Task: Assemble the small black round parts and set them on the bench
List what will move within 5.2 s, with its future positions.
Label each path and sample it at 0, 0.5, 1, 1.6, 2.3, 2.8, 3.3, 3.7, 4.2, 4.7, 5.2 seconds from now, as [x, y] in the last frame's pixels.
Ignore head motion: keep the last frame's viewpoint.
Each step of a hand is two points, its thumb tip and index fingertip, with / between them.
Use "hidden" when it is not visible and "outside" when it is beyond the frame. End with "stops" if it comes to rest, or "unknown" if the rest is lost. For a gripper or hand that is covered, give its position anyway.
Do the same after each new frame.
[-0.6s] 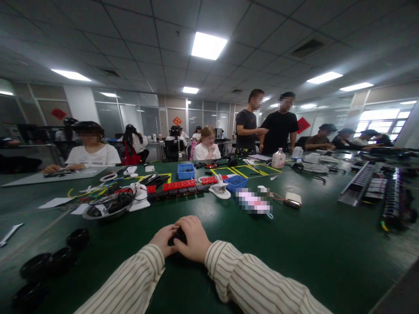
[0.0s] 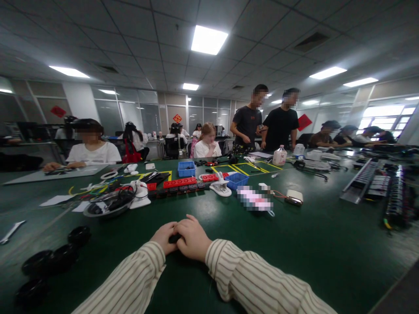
black round ring cap: [178, 235] [180, 233] [179, 235] [182, 229] [180, 233] [181, 231] [180, 233] [181, 230] [179, 236] [180, 233] [184, 227]
right hand: [181, 239]/[175, 238] [177, 238]/[175, 226] [180, 239]/[175, 234] [177, 233]/[178, 222] [177, 240]/[174, 226] [178, 234]/[177, 227] [178, 240]/[173, 225] [175, 235]/[180, 225] [179, 241]/[173, 233] [177, 235]/[175, 231] [176, 235]/[178, 217]

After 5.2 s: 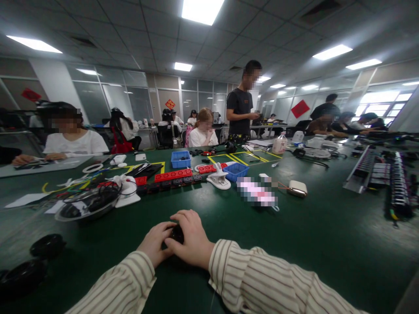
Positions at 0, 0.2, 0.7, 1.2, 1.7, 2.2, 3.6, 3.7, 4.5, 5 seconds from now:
black round threaded body: [174, 238] [173, 239] [168, 250] [169, 242] [165, 247] [167, 244] [168, 242] [170, 241] [167, 243] [167, 246]
right hand: [168, 242]/[170, 221] [165, 243]/[171, 224] [173, 251]/[164, 253] [171, 240]/[171, 231] [171, 251]/[163, 248] [172, 240]/[169, 235] [172, 240]/[169, 224] [171, 236]/[174, 221] [174, 242]/[168, 235] [173, 248]/[168, 252]

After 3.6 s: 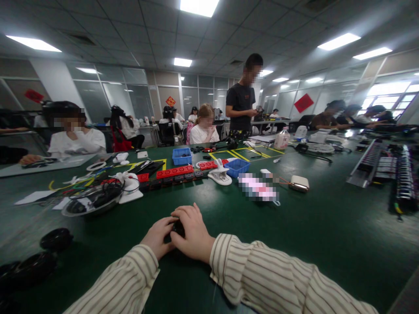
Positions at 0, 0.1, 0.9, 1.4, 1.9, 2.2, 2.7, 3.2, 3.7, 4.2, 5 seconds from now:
right hand: [173, 233]/[171, 217] [173, 229]/[176, 215] [176, 235]/[170, 228] [175, 240]/[170, 244] [173, 227]/[175, 221] [176, 234]/[169, 237] [176, 226]/[174, 214] [175, 235]/[170, 239] [173, 228]/[173, 216] [174, 244]/[167, 245] [174, 243]/[167, 244]

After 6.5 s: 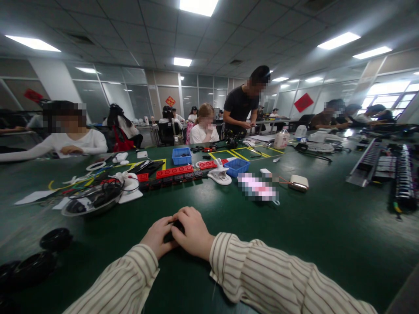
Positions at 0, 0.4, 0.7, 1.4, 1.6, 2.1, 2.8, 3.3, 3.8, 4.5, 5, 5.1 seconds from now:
right hand: [174, 229]/[173, 222] [173, 232]/[171, 222] [176, 229]/[172, 226] [172, 230]/[173, 221] [174, 231]/[171, 226] [173, 235]/[168, 225] [174, 236]/[169, 239] [172, 229]/[174, 217] [174, 239]/[170, 242] [174, 232]/[170, 229] [174, 231]/[172, 218] [172, 230]/[173, 218]

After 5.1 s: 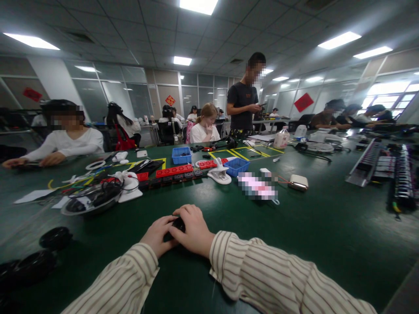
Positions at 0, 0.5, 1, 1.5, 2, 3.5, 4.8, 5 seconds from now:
black round threaded body: [172, 234] [167, 238] [171, 234] [169, 235] [170, 234] [171, 234] [178, 231] [179, 230]
black round ring cap: [179, 223] [178, 224] [178, 225] [177, 228] [178, 227] [179, 224] [184, 213] [194, 206]
right hand: [172, 229]/[173, 217] [175, 238]/[170, 242] [172, 230]/[173, 223] [174, 232]/[169, 225] [174, 230]/[171, 228] [172, 227]/[173, 220] [179, 214]/[178, 205] [189, 202]/[190, 201]

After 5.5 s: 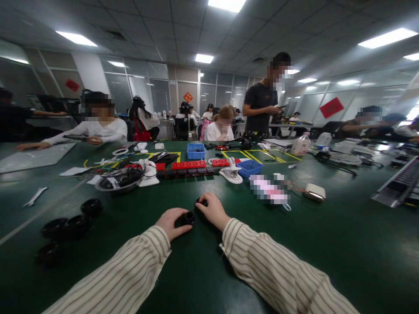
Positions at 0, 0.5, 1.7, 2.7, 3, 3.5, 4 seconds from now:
black round threaded body: [188, 219] [112, 238] [282, 231] [286, 226] stops
black round ring cap: [202, 202] [202, 203] [200, 205] [200, 205] [211, 212] [285, 228] [301, 216]
left hand: [190, 225]/[189, 214] [119, 242]/[108, 235] [198, 241]/[196, 220] stops
right hand: [198, 204]/[200, 203] [197, 204]/[199, 202] [277, 232]/[276, 220] [199, 210]/[203, 194] [207, 215]/[207, 206] [281, 233]/[286, 221] [297, 214]/[304, 210]

